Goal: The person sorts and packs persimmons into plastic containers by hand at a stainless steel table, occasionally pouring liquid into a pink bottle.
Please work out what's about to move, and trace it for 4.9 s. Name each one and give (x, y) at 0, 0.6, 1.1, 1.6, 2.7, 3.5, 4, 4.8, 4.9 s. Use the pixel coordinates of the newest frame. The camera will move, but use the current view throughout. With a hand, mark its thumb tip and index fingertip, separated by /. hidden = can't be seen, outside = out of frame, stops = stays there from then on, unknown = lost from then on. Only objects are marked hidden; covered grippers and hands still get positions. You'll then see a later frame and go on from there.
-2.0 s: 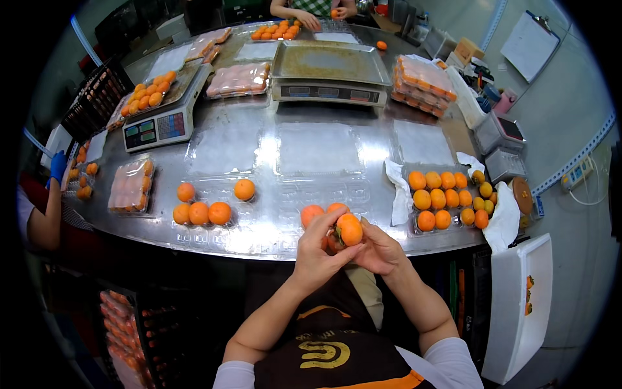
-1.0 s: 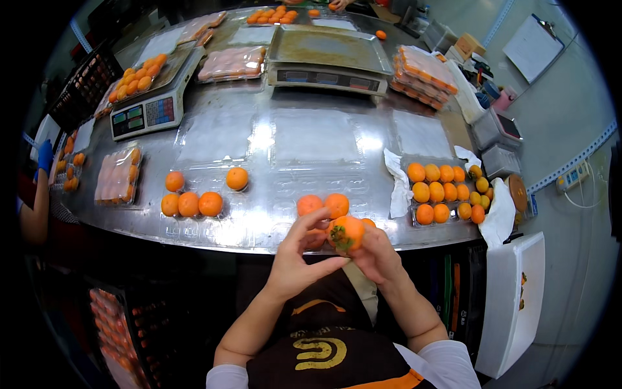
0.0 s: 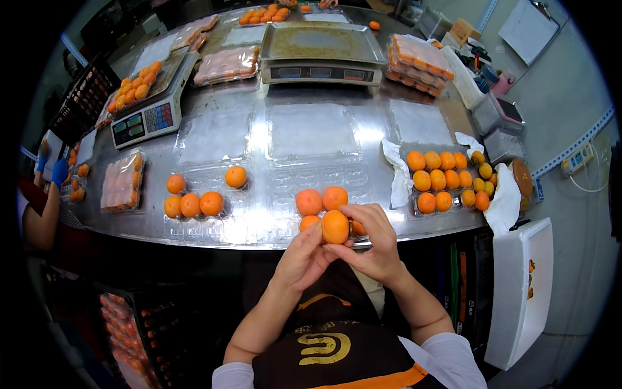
orange persimmon: (335, 228) (330, 232) (313, 231) (238, 204) stops
orange persimmon: (358, 227) (358, 227) (358, 227) hidden (366, 221) (331, 225) (334, 225) (325, 224) (327, 222)
left hand: (316, 226)/(339, 217) (316, 221)/(331, 207) (316, 238)/(314, 212) (250, 210)/(229, 194) (301, 232)/(300, 214) (341, 240)/(330, 211) (338, 240)/(324, 211) (333, 236)/(323, 213) (332, 236)/(322, 213)
right hand: (333, 246)/(345, 209) (330, 248)/(335, 215) (317, 248)/(314, 218) (326, 231)/(322, 210) (368, 239)/(367, 209) (345, 247)/(344, 208) (344, 228)/(335, 211) (350, 211)/(320, 214) (349, 212)/(323, 212)

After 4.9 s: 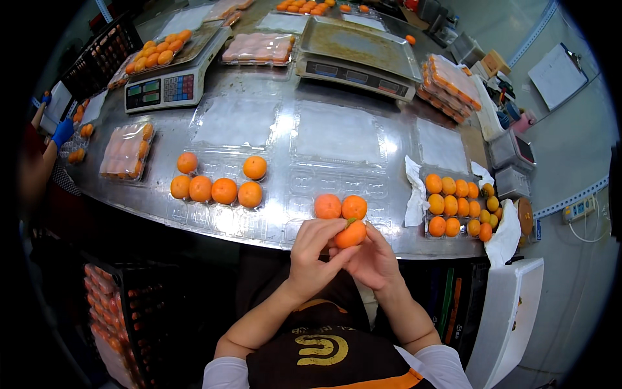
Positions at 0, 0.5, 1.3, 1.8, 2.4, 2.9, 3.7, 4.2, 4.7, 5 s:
orange persimmon: (350, 233) (343, 235) (336, 243) (333, 239) (349, 231) (472, 231) (460, 226) (459, 227) (459, 227) hidden
clear clamshell pack of persimmons: (450, 197) (450, 197) (450, 197) (450, 197) (450, 197) (450, 197) (450, 197) (446, 198) (439, 186) (435, 188)
left hand: (347, 246)/(344, 222) (336, 255)/(335, 224) (335, 259)/(333, 228) (330, 254)/(328, 228) (339, 239)/(338, 216) (364, 242)/(367, 224) (413, 170)/(406, 157) (418, 155)/(411, 154) (391, 146)/(407, 141) (400, 200)/(398, 182)
right hand: (368, 225)/(340, 220) (339, 251)/(355, 219) (336, 253)/(348, 228) (331, 253)/(346, 225) (345, 249)/(366, 219) (463, 232)/(478, 228) (458, 234)/(470, 227) (462, 239)/(468, 234) (480, 225)/(479, 218) (465, 201)/(466, 197)

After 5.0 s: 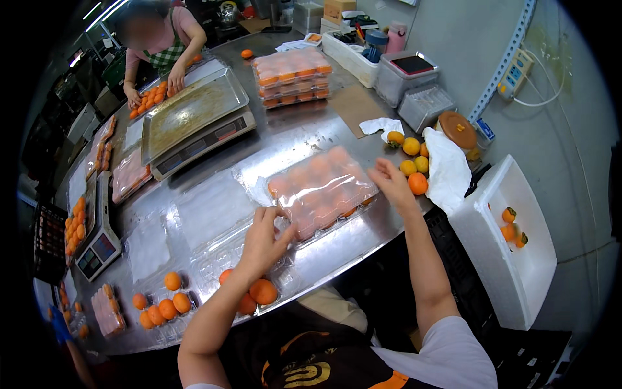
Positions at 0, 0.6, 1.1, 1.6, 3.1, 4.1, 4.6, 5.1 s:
clear clamshell pack of persimmons: (321, 192) (322, 192) (330, 185) (329, 184) (315, 180) (186, 112) (186, 112) (198, 108)
left hand: (291, 230)/(283, 212) (305, 228)/(285, 192) (291, 205)/(286, 197) (294, 207)/(286, 202) (301, 211)/(294, 213) (231, 310)/(232, 304) stops
right hand: (371, 172)/(376, 163) (367, 177)/(369, 184) (375, 175)/(378, 179) (368, 201)/(370, 206) (340, 179)/(330, 173) (232, 130)/(237, 136) (224, 107)/(228, 109) (211, 92)/(220, 94)

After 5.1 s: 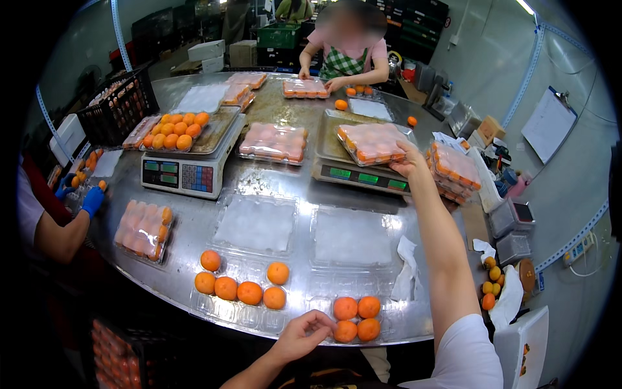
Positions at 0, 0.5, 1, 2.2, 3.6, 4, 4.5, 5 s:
clear clamshell pack of persimmons: (375, 143) (365, 139) (332, 227) (204, 245) (276, 136) stops
left hand: (327, 329)/(330, 325) (301, 274)/(301, 267) (307, 236)/(316, 228) (190, 269)/(195, 255) (268, 153)/(263, 154) (310, 263)/(314, 253) (262, 231)/(262, 224) (232, 168)/(230, 159)
right hand: (395, 140)/(395, 145) (381, 134)/(381, 134) (354, 188)/(341, 189) (285, 160)/(285, 158) (453, 257)/(448, 257) (447, 296)/(442, 294) (442, 306)/(440, 303) (445, 315)/(446, 309)

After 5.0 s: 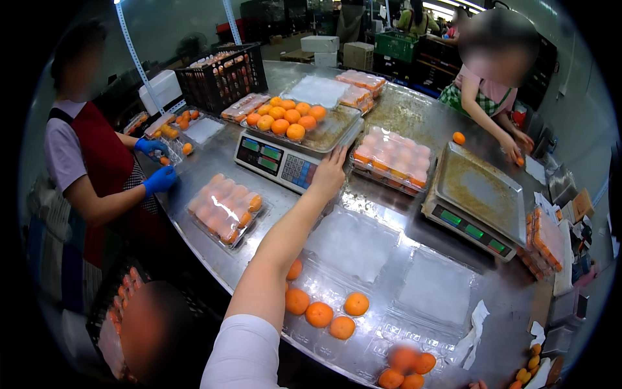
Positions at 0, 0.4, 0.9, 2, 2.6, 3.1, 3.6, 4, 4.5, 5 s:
digital scale with keypad: (294, 150) (275, 128) stops
orange persimmon: (423, 363) (423, 363) (423, 363) (423, 363) (423, 363) (423, 363) (423, 363) (423, 363) (427, 363) (433, 382)
left hand: (337, 174)/(337, 163) (296, 146)/(294, 137) (313, 163)/(314, 158) (352, 360)/(358, 347) (354, 367)/(360, 356) outside unknown
right hand: (474, 386)/(477, 380) outside/(478, 386) (473, 388)/(479, 383) (438, 367)/(440, 365) (443, 367)/(443, 366) (446, 371)/(446, 369) (436, 379)/(448, 369) (424, 361)/(438, 340) (418, 365)/(433, 350) (416, 383)/(445, 363)

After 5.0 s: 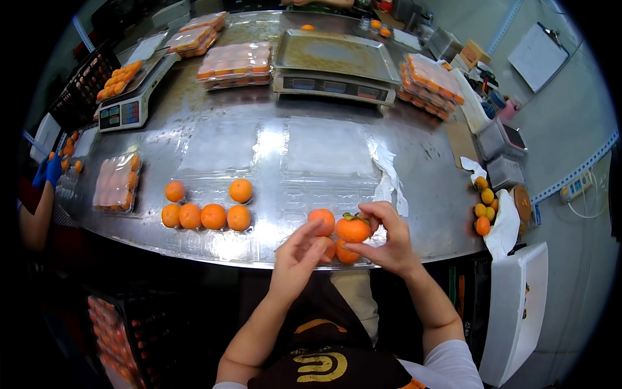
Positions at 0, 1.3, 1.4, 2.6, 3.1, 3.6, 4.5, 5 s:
orange persimmon: (353, 229) (345, 245) (345, 245) (348, 245) (375, 194) (348, 217) stops
left hand: (324, 243)/(324, 223) (347, 257)/(336, 228) (346, 256)/(336, 228) (346, 265)/(335, 234) (310, 250)/(306, 232) (311, 229)/(310, 212) (306, 244)/(282, 211) (239, 201)/(235, 181)
right hand: (348, 245)/(360, 207) (367, 239)/(336, 231) (366, 238)/(336, 231) (350, 257)/(352, 226) (371, 208)/(380, 183) (347, 231)/(352, 206) (323, 230)/(325, 208) (330, 231)/(333, 202)

